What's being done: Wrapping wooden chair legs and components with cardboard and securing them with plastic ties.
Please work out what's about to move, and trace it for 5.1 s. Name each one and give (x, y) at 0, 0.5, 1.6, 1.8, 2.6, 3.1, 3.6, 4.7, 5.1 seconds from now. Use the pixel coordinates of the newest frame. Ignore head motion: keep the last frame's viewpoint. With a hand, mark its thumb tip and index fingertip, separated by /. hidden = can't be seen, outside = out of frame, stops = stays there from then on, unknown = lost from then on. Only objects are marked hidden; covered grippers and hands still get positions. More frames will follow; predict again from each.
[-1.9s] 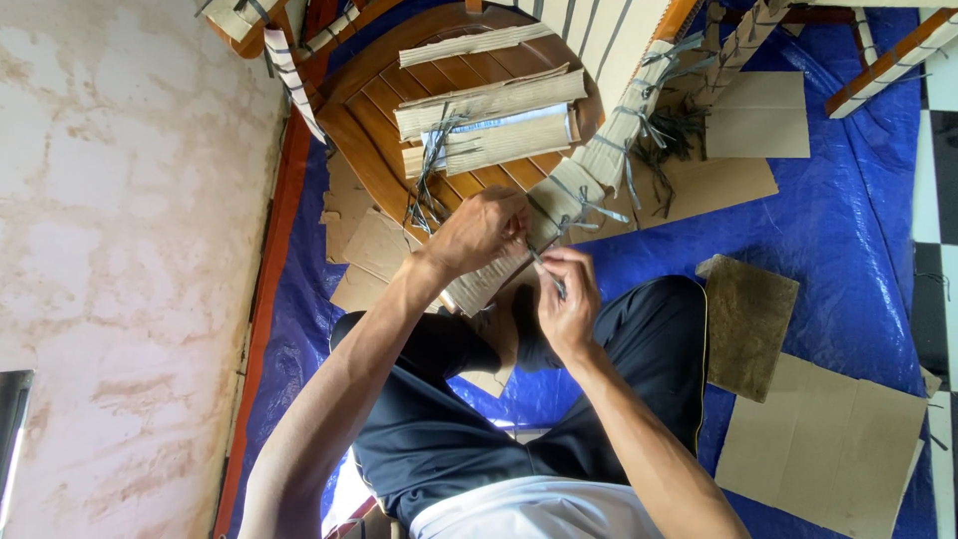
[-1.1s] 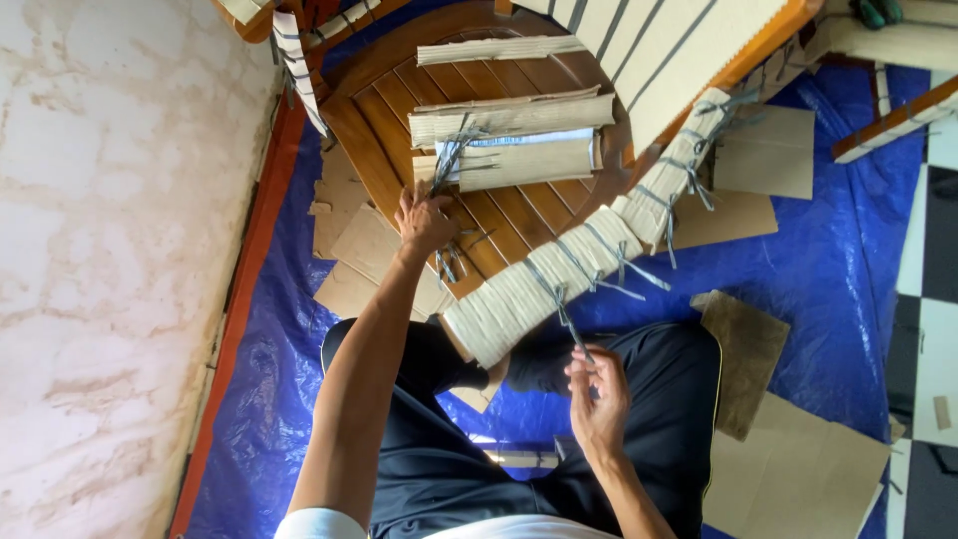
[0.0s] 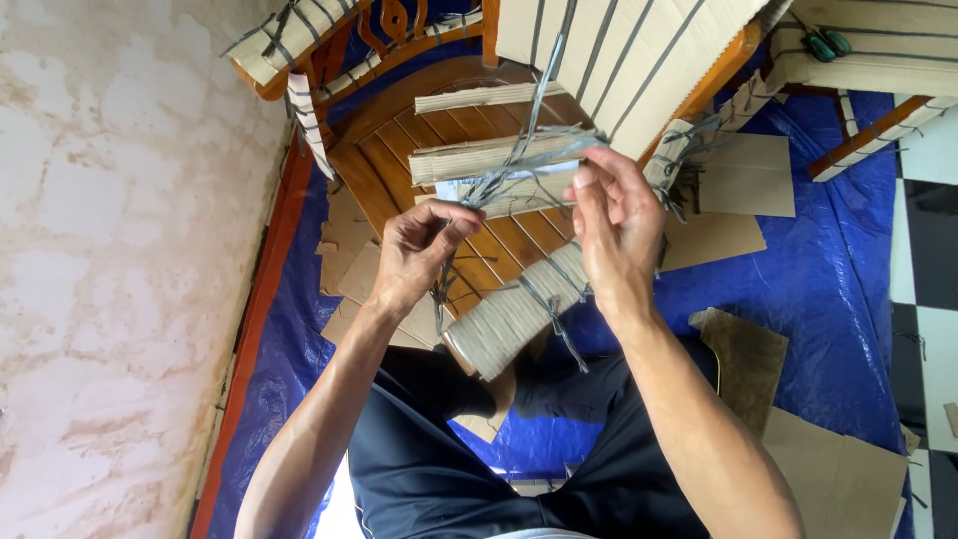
bundle of grey plastic ties: (479, 195) (490, 214) (464, 241) stops
grey plastic tie: (551, 156) (607, 165) (753, 339) (710, 304) (594, 394) (601, 400) (691, 358) (487, 379) (493, 383)
left hand: (466, 227)/(473, 219) (464, 238)/(469, 233) (692, 396)/(693, 354) (649, 388)/(651, 356) (590, 402)/(584, 384) (588, 425)/(583, 421) (513, 368)/(503, 355) (465, 337)/(470, 337) (477, 338)/(483, 333)
right hand: (580, 175)/(579, 149) (648, 155)/(635, 155) (829, 331)/(802, 325) (764, 351)/(752, 330) (604, 403)/(612, 395) (627, 381)/(626, 379) (690, 381)/(686, 378) (489, 359)/(488, 354) (496, 369)/(493, 362)

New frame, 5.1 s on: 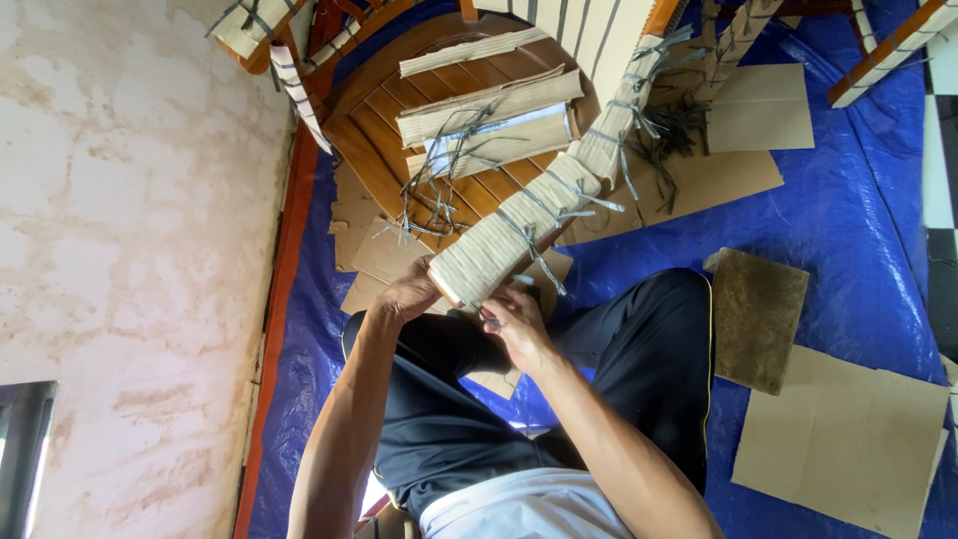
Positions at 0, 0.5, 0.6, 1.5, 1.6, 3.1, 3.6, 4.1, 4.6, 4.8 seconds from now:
grey plastic tie: (482, 314) (472, 311) (480, 311) (497, 307) (496, 306) (481, 266) (481, 263) (496, 276) (499, 266) (501, 266)
left hand: (462, 271)/(470, 270) (466, 299)/(470, 280) (460, 278)/(464, 271) (474, 241)/(478, 234) (478, 245)/(482, 238) (502, 301)/(501, 290) (515, 286)/(509, 275) (496, 257)/(484, 249) (502, 258)/(488, 257) (500, 257)/(487, 261)
right hand: (484, 301)/(482, 296) (479, 294)/(482, 291) (483, 296)/(484, 291) (517, 311)/(510, 280) (516, 309)/(508, 277) (500, 279)/(496, 262) (504, 277)/(492, 267) (501, 275)/(510, 270) stops

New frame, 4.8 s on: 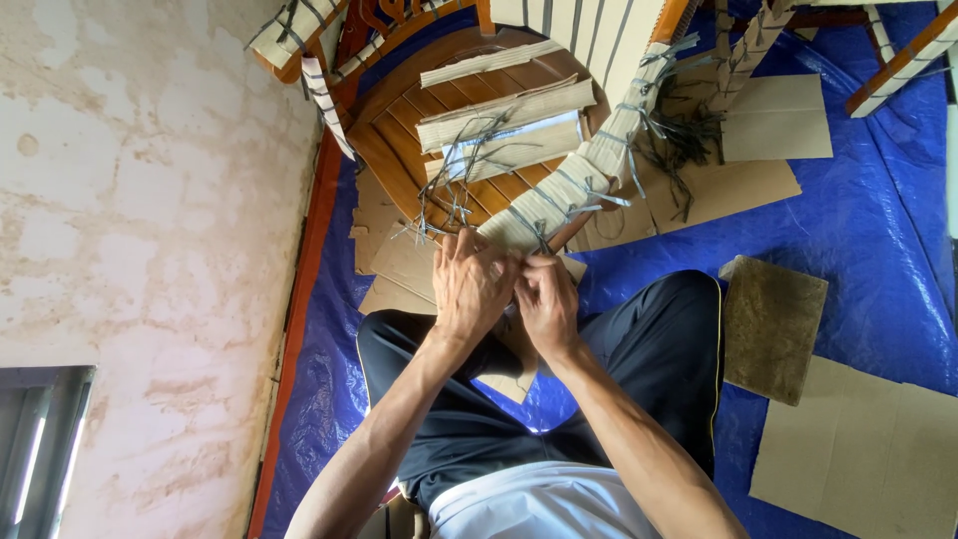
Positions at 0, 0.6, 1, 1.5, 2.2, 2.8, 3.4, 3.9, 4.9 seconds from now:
left hand: (515, 256)/(503, 260) (525, 264)/(512, 259) (499, 251)/(495, 250) (496, 258)/(490, 246) (506, 276)/(510, 262) (485, 274)/(488, 261) (510, 278)/(499, 273) (499, 274)/(502, 257) (499, 253)/(509, 247)
right hand: (514, 272)/(528, 272) (521, 275)/(533, 275) (526, 285)/(528, 287) (525, 294)/(529, 298) (513, 275)/(518, 264) (520, 275)/(514, 262) (514, 276)/(508, 260) (513, 274)/(509, 269) (519, 269)/(522, 259)

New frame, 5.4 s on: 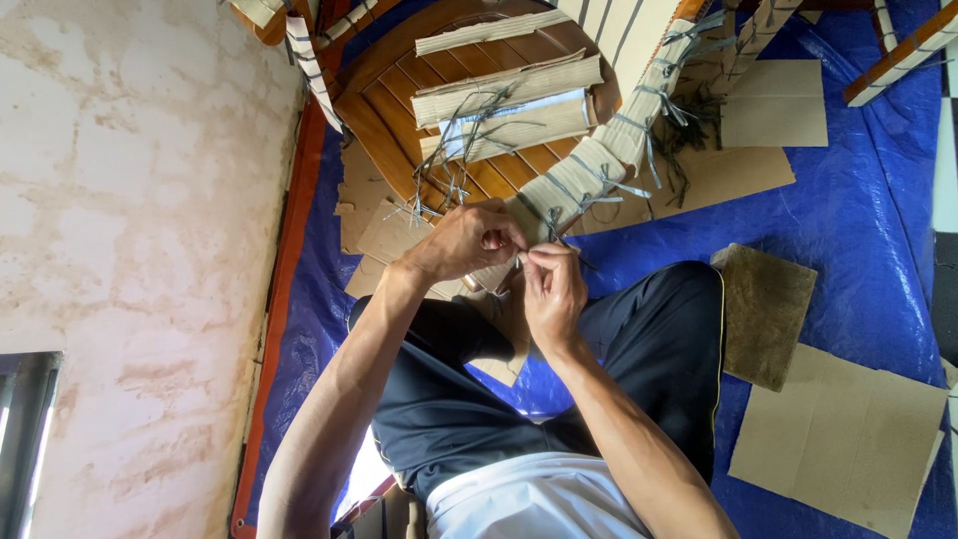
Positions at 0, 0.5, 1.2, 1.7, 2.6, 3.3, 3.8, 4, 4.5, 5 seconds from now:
bundle of grey plastic ties: (448, 153) (448, 153) (448, 153) (448, 153) (448, 153) (444, 157) (423, 138) (427, 98) (470, 66) (448, 23)
long narrow cardboard strip: (491, 30) (491, 30) (491, 30) (491, 30) (491, 30) (491, 30) (491, 30) (491, 30) (494, 38) (495, 10)
left hand: (513, 250)/(523, 244) (508, 250)/(517, 241) (526, 258)/(533, 246) (519, 253)/(527, 244) (450, 181)/(422, 163) (449, 178)/(420, 154) (424, 152)/(422, 155) (426, 111)/(428, 116) (454, 61)/(454, 37) (449, 32)/(440, 14)
right hand: (522, 255)/(536, 259) (531, 261)/(536, 258) (537, 260)/(542, 253) (545, 256)/(548, 250) (536, 119)/(538, 119) (483, 198)/(489, 187) (483, 196)/(489, 189) (483, 194)/(489, 187) (481, 190)/(485, 181) (486, 190)/(493, 182)

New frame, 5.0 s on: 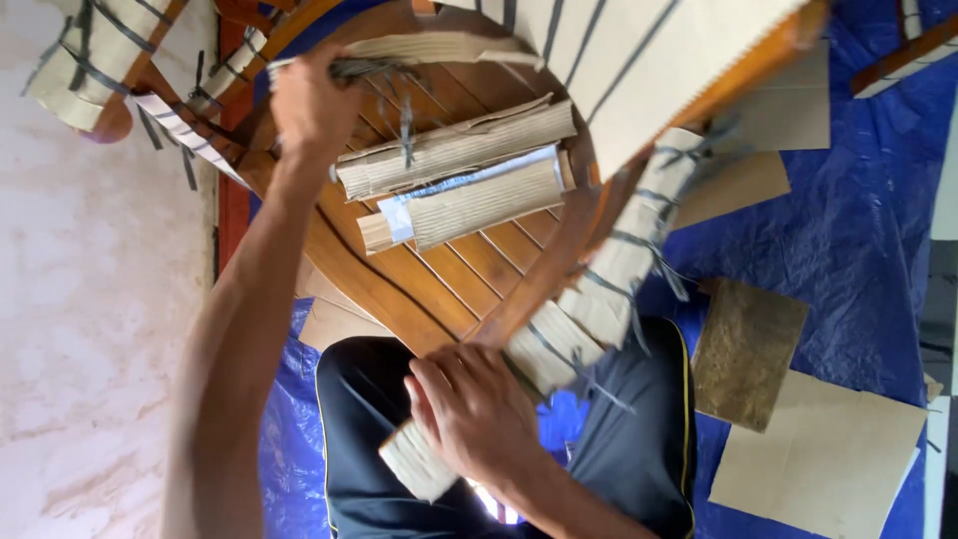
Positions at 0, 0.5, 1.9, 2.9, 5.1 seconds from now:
wooden armchair partly wrapped in cardboard: (461, 183) (461, 183) (461, 183) (441, 200) (415, 232)
bundle of grey plastic ties: (356, 70) (318, 503) hidden (398, 436) (560, 448)
long narrow cardboard strip: (419, 48) (652, 369) outside outside (853, 329)
left hand: (359, 83)/(344, 58) (318, 493)/(323, 453) unknown
right hand: (410, 385)/(420, 370) outside/(703, 531) (942, 28)/(909, 22) outside (858, 327)/(862, 326)

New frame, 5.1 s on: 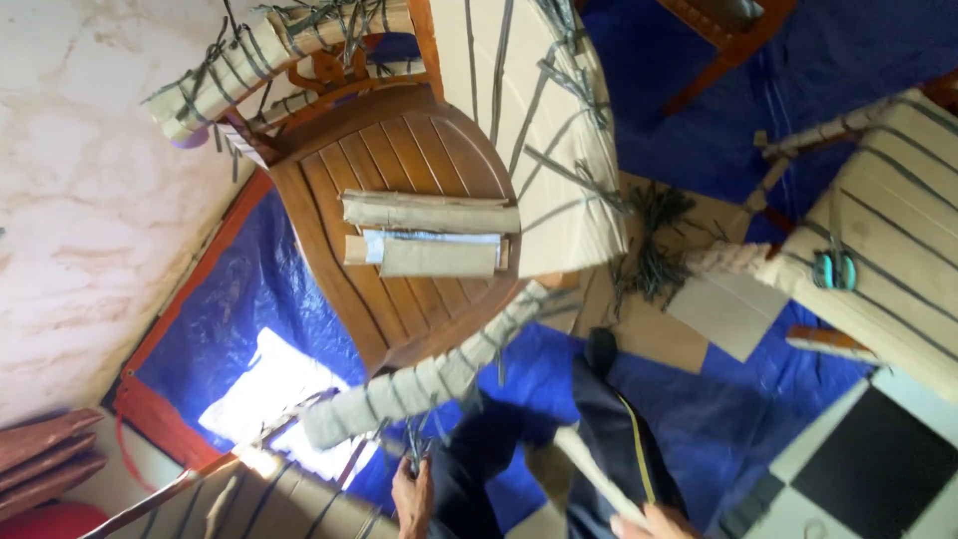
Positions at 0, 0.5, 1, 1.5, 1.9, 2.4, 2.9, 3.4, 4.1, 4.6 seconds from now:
wooden armchair partly wrapped in cardboard: (419, 240) (419, 240) (419, 240) (419, 240) (419, 240) (413, 248) (458, 212) (463, 230) (450, 218) (450, 218)
bundle of grey plastic ties: (415, 449) (455, 405) (494, 362) (492, 406) (407, 403) (390, 408) (469, 393) (483, 390) (600, 405) (572, 367)
long narrow cardboard strip: (617, 494) (569, 439) (520, 384) (540, 371) (522, 342) (545, 293) (597, 226) (627, 288) (637, 358) (572, 320)
left hand: (430, 455)/(426, 458) (472, 352)/(472, 343) (510, 366)/(510, 354) (515, 422)/(507, 394) (406, 408)/(393, 397) (377, 397)/(365, 389) (467, 387)/(448, 380) (485, 386)/(457, 375) (621, 420)/(613, 380) (558, 354)/(565, 334)
right hand: (615, 495)/(623, 496) (548, 416)/(558, 407) (534, 400)/(526, 392) (548, 395)/(541, 386) (554, 323)/(553, 319) (519, 277)/(552, 261) (578, 193)/(592, 187) (626, 248)/(642, 236) (676, 310)/(659, 308) (613, 276)/(604, 277)

